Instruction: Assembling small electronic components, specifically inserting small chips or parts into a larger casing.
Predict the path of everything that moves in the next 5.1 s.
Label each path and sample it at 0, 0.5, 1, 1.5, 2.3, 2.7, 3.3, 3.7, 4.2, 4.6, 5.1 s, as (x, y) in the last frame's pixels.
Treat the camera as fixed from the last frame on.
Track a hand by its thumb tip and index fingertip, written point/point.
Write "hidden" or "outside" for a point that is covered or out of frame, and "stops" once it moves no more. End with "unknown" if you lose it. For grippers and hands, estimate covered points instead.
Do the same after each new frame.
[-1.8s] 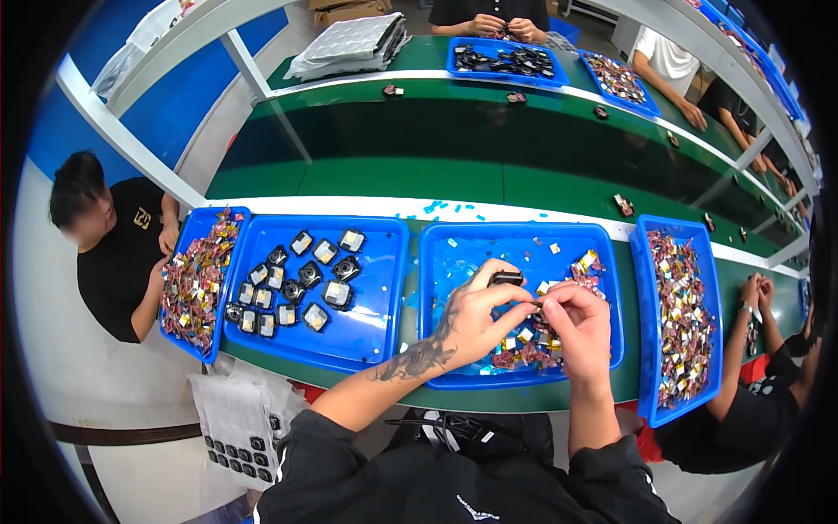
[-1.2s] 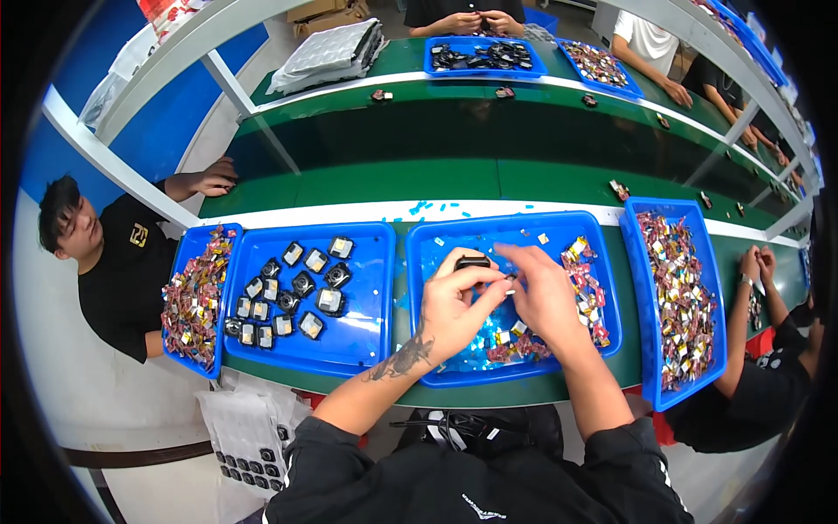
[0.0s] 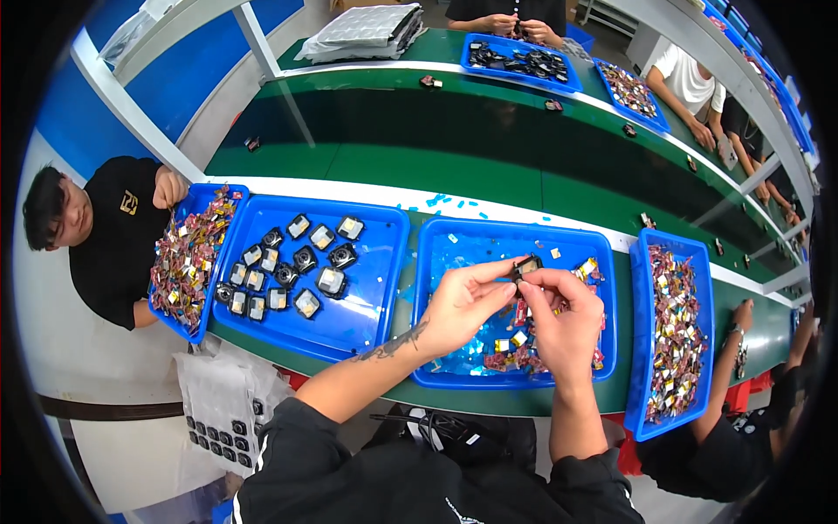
black square casing: (526, 267) (532, 271) (541, 276) (523, 282) (535, 303) (529, 293) (511, 277) (544, 193) (567, 209) stops
black square casing: (350, 228) (350, 228) (350, 228) (350, 228) (350, 228) (350, 228) (350, 228) (412, 237) (507, 252) (531, 265) (498, 266)
red circuit board with battery: (522, 312) (523, 312) (523, 310) (522, 314) (533, 325) (534, 316) (522, 300) hidden hidden hidden hidden
left hand: (512, 289)/(523, 261) (508, 297)/(520, 264) (509, 292)/(521, 259) (501, 304)/(531, 292) (521, 319)/(526, 319) (519, 317)/(531, 289) (511, 291)/(517, 252) (350, 243)/(340, 232) (504, 281)/(509, 232) (523, 285)/(531, 247) (509, 263)/(521, 238)
right hand: (524, 288)/(529, 282) (524, 288)/(528, 282) (531, 285)/(556, 287) (532, 316)/(537, 308) (543, 320)/(559, 289) (533, 313)/(552, 287) (525, 290)/(540, 254) (540, 201)/(555, 182) (513, 245)/(504, 241) (537, 283)/(536, 273) (529, 343)/(531, 336)

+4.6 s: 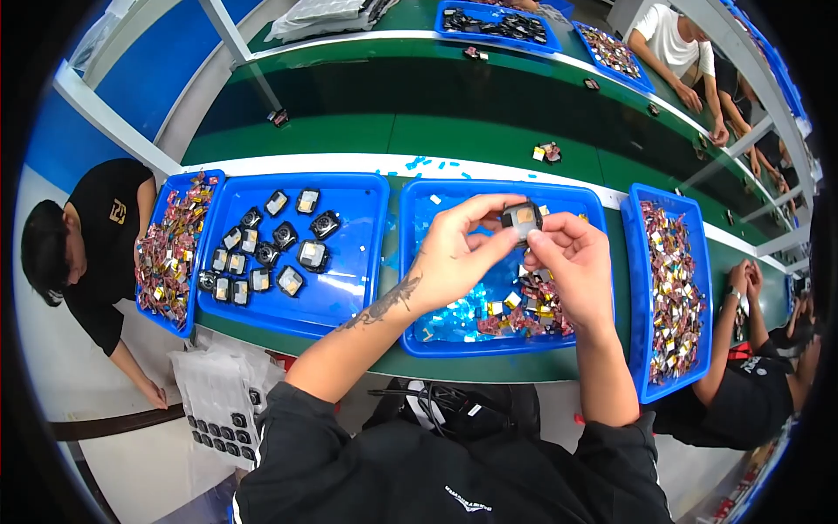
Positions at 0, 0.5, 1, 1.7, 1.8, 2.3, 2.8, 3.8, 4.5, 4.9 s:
black square casing: (521, 219) (485, 222) (511, 245) (501, 240) (481, 221) (469, 215) (489, 238) (514, 225) (514, 223) (521, 242)
red circuit board with battery: hidden hidden hidden hidden hidden hidden (534, 276) (513, 268) (518, 258) (532, 273)
left hand: (515, 239)/(520, 200) (498, 218)/(509, 191) (524, 291)/(526, 277) (518, 282)/(517, 269) (514, 253)/(511, 246) (499, 244)/(498, 236) (511, 252)/(524, 235) unknown
right hand: (529, 237)/(528, 228) (525, 302)/(527, 295) (542, 274)/(548, 272) (543, 263)/(543, 257) (557, 234)/(547, 224) (526, 238)/(526, 222) (533, 258)/(540, 249) (517, 248)/(519, 242) (537, 261)/(539, 248) (542, 259)/(538, 262)

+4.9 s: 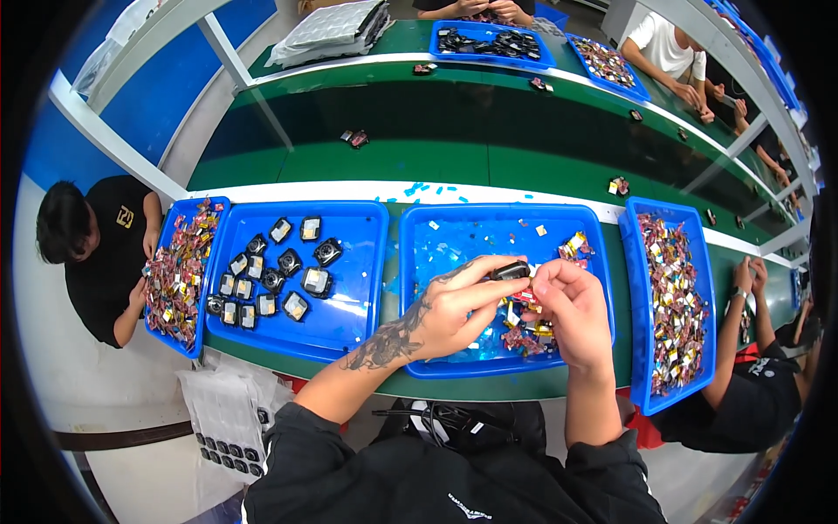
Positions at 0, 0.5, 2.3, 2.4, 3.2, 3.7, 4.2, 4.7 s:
black square casing: (509, 271) (506, 276) (562, 178) stops
black square casing: (316, 280) (316, 280) (485, 234) (483, 236) (477, 267) (477, 274) (475, 275) (469, 265)
red circuit board with battery: (526, 296) (509, 303) hidden hidden hidden hidden hidden hidden
left hand: (495, 293)/(525, 280) (503, 299)/(514, 289) (487, 259)/(479, 204) (487, 254)/(484, 210) (496, 309)/(499, 293) (499, 311)/(500, 298) (495, 307)/(497, 296) (492, 281)/(495, 268)
right hand: (536, 282)/(533, 285) (527, 296)/(538, 277) (490, 247)/(487, 249) (493, 247)/(491, 252) (514, 297)/(514, 287) (517, 277)/(516, 285) (508, 284)/(506, 294) (506, 273)/(504, 262)

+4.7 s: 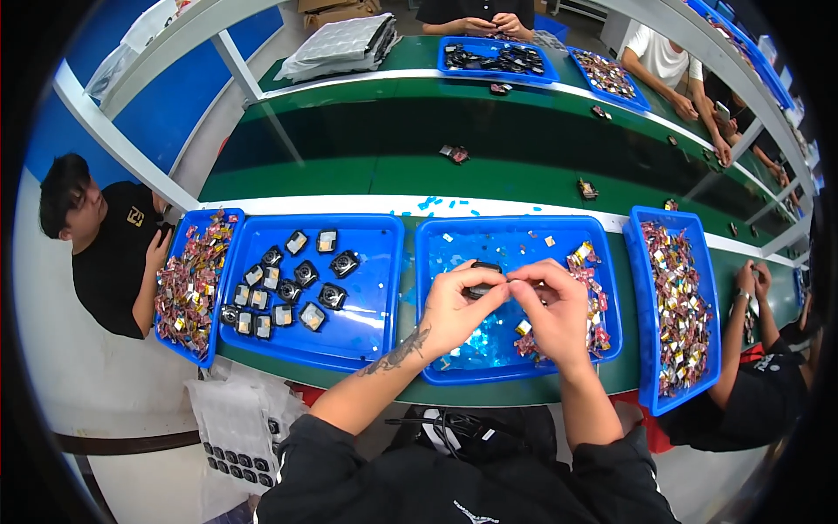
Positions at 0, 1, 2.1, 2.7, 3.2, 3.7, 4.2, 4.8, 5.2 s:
black square casing: (483, 275) (512, 270) (507, 269) (509, 275) (509, 298) (514, 324) (507, 315) (513, 301) (515, 304)
red circuit board with battery: hidden (513, 301) (501, 308) (519, 303) (523, 316) (521, 347) (527, 325) stops
left hand: (505, 290)/(508, 277) (503, 293)/(513, 258) (496, 280)/(500, 238) (496, 297)/(518, 278) (501, 313)/(513, 299) (509, 347)/(516, 334) (513, 332)/(513, 326) (509, 322)/(523, 300) (512, 319)/(527, 286)
right hand: (519, 282)/(517, 271) (514, 285)/(514, 280) (502, 321)/(525, 294) (525, 305)/(521, 294) (531, 315)/(529, 303) (537, 332)/(539, 337) (524, 328)/(532, 305) (527, 320)/(543, 296) (532, 315)/(549, 286)

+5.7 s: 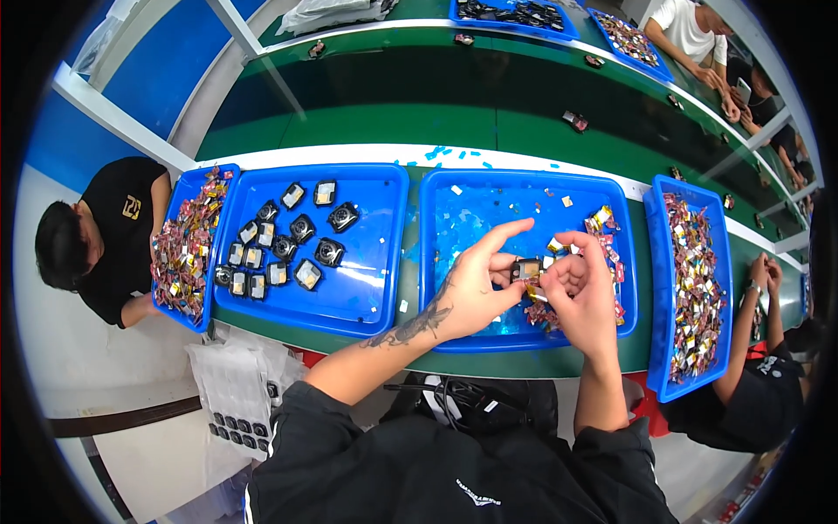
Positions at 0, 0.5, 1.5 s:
black square casing: (528, 270) (531, 267) (531, 137)
left hand: (522, 287)/(530, 224) (528, 283)/(524, 220) (351, 213)/(338, 190)
right hand: (544, 279)/(560, 242) (535, 281)/(553, 252) (558, 130)/(558, 124)

